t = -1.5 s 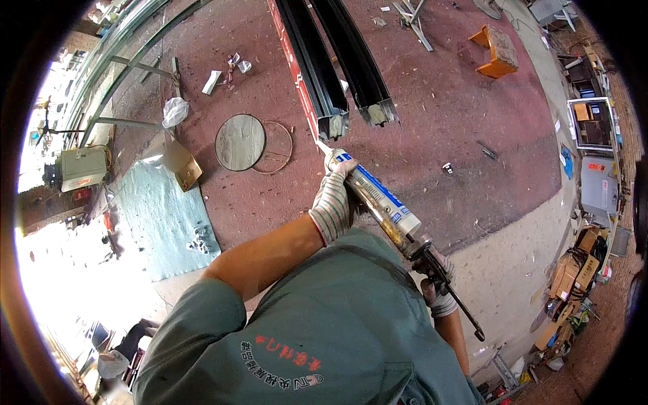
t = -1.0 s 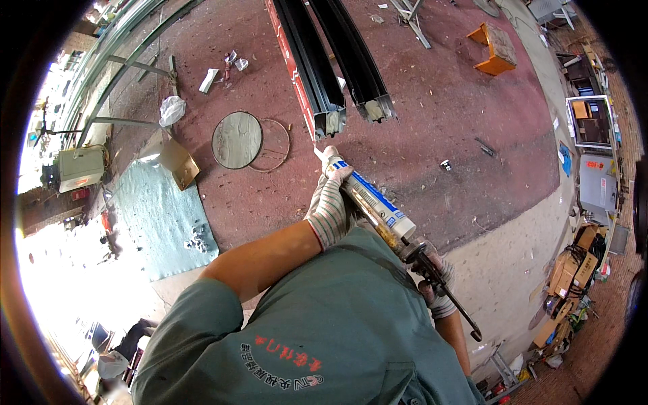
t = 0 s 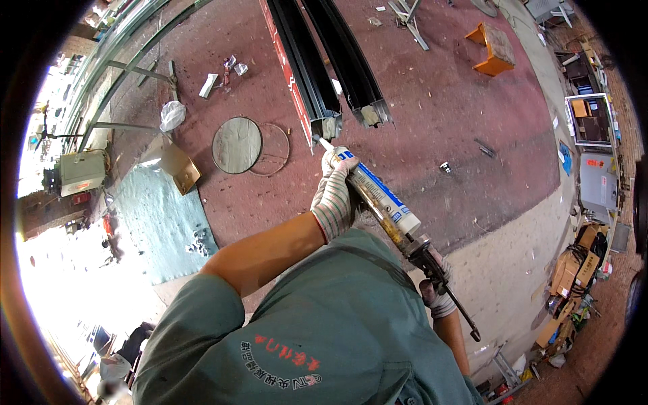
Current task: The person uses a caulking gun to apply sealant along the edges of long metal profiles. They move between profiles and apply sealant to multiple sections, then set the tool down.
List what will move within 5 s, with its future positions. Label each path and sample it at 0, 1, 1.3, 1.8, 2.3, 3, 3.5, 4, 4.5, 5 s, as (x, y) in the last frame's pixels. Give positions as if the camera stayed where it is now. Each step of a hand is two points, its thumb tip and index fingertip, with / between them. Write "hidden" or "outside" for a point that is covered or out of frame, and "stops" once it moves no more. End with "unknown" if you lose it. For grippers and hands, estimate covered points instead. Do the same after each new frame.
caulking gun with blue and white sealant tube: (392, 215) (395, 215) (394, 214) (403, 210) (398, 212) (413, 199) (413, 203) (415, 200) (408, 209) (404, 209)
left hand: (354, 158)/(358, 163) (357, 160)/(360, 169) (357, 159)/(360, 170) (365, 155)/(369, 167) (360, 156)/(364, 167) (375, 138)/(378, 151) (378, 142)/(369, 148) (379, 141)/(365, 148) (376, 151)/(369, 160) (368, 155)/(364, 162)
right hand: (421, 279)/(421, 257) (423, 278)/(419, 263) (420, 276)/(420, 262) (424, 273)/(423, 261) (425, 273)/(421, 261) (432, 263)/(425, 253) (437, 258)/(426, 254) (433, 263)/(427, 251) (434, 265)/(422, 257) (426, 272)/(422, 261)

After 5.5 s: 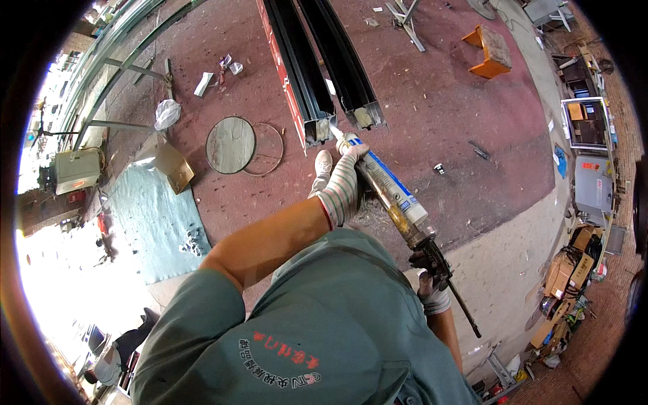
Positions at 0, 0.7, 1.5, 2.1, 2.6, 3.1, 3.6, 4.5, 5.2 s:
caulking gun with blue and white sealant tube: (401, 205) (392, 207) (406, 213) (318, 214) (215, 279) (189, 297) (186, 319) (202, 320) (249, 310)
left hand: (364, 146)/(364, 158) (349, 148)/(353, 159) (326, 152)/(356, 159) (228, 191)/(267, 187) (163, 290)/(187, 278) (154, 324)/(173, 305) (160, 345)/(173, 328) (166, 328)/(180, 321) (205, 292)/(232, 281)
right hand: (420, 270)/(417, 255) (414, 273)/(413, 259) (420, 253)/(415, 237) (326, 206)/(314, 200) (227, 261)/(225, 256) (221, 272)/(216, 268) (211, 291)/(205, 285) (223, 299)/(228, 298) (316, 337)/(297, 313)

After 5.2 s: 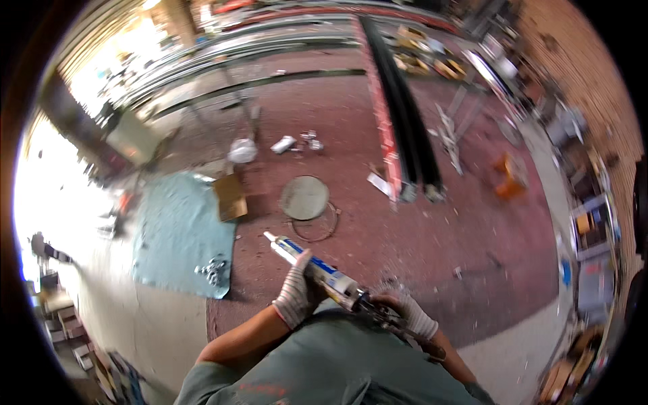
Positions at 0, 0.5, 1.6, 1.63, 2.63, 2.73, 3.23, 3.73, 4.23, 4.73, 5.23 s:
caulking gun with blue and white sealant tube: (336, 286) (432, 275) (444, 262) (444, 262) (439, 249) (439, 250) (437, 252) (433, 253) (431, 255) (429, 260) (429, 264)
left hand: (313, 251)/(328, 261) (427, 237)/(421, 253) (448, 223)/(438, 237) (447, 222)/(438, 237) (444, 213)/(435, 227) (443, 214)/(434, 228) (445, 214)/(436, 228) (443, 217)/(435, 228) (444, 218)/(433, 231) (440, 223)/(431, 237) (442, 227)/(431, 241)
right hand: (382, 326)/(375, 299) (443, 324)/(446, 304) (440, 307)/(445, 298) (439, 307)/(445, 298) (430, 294)/(440, 285) (432, 295)/(441, 285) (428, 298)/(438, 288) (426, 298)/(435, 289) (421, 301)/(432, 291) (417, 303)/(426, 296) (420, 304)/(426, 301)

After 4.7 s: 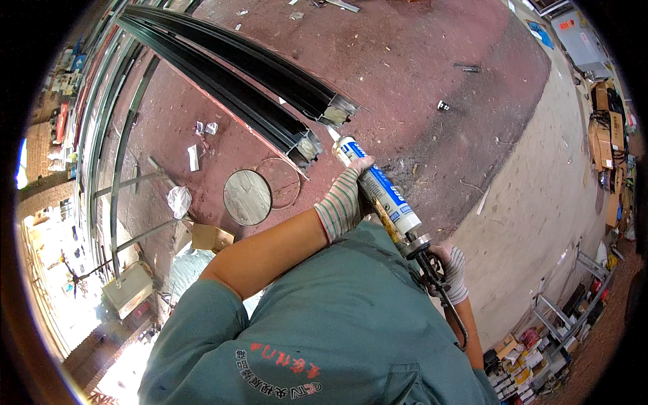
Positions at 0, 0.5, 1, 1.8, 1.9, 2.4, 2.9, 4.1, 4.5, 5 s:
caulking gun with blue and white sealant tube: (396, 214) (400, 214) (397, 212) (402, 213) (402, 213) (402, 210) (394, 209) (408, 195) (401, 201) (412, 191)
left hand: (371, 157)/(375, 171) (378, 156)/(380, 172) (371, 153)/(377, 168) (384, 156)/(385, 171) (383, 158)/(382, 170) (377, 152)/(380, 169) (365, 148)/(368, 163) (384, 128)/(386, 149) (374, 141)/(376, 158) (390, 123)/(391, 142)
right hand: (419, 276)/(425, 250) (423, 272)/(430, 251) (421, 268)/(427, 250) (422, 271)/(426, 254) (422, 271)/(427, 255) (422, 267)/(428, 250) (423, 260)/(426, 245) (426, 263)/(437, 241) (425, 266)/(430, 247) (425, 265)/(437, 238)

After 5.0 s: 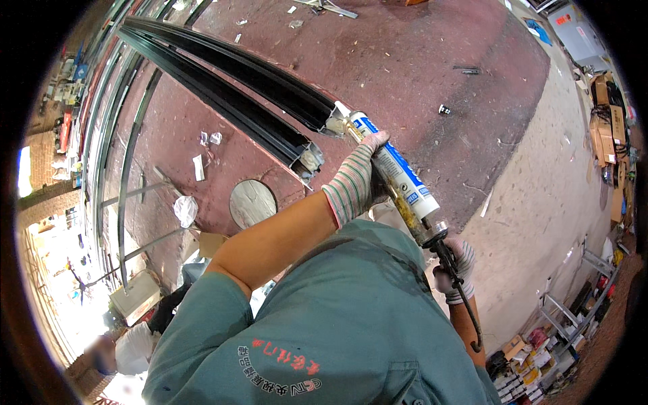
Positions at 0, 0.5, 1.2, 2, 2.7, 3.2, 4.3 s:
caulking gun with blue and white sealant tube: (411, 198) (415, 204) (409, 201) (415, 204) (418, 207) (421, 208) (415, 208)
left hand: (387, 133)/(390, 152) (395, 138)/(395, 157) (387, 138)/(385, 156) (398, 142)/(395, 162) (403, 143)/(399, 162) (410, 148)/(405, 166) (396, 149)/(393, 166)

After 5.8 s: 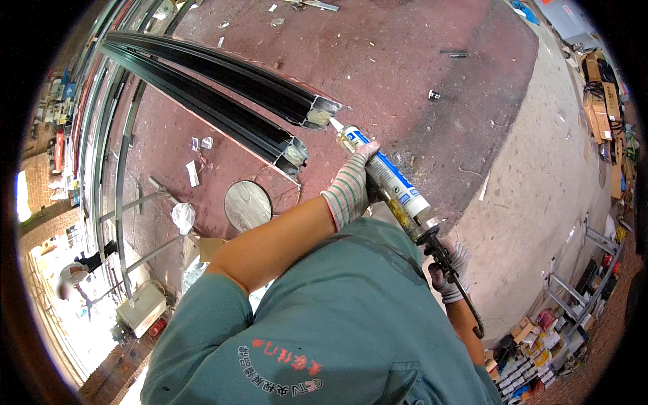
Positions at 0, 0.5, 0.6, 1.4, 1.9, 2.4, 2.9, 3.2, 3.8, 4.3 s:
caulking gun with blue and white sealant tube: (403, 200) (400, 204) (401, 204) (444, 187) (514, 99) outside outside outside outside outside
left hand: (377, 143)/(378, 161) (370, 149)/(374, 166) (368, 149)/(373, 166) (420, 130)/(425, 151) (492, 47)/(486, 69) outside outside unknown
right hand: (428, 262)/(432, 247) (427, 270)/(430, 243) (428, 271)/(431, 240) (471, 254)/(483, 226) (538, 153)/(533, 143) (497, 17)/(485, 19) outside outside unknown

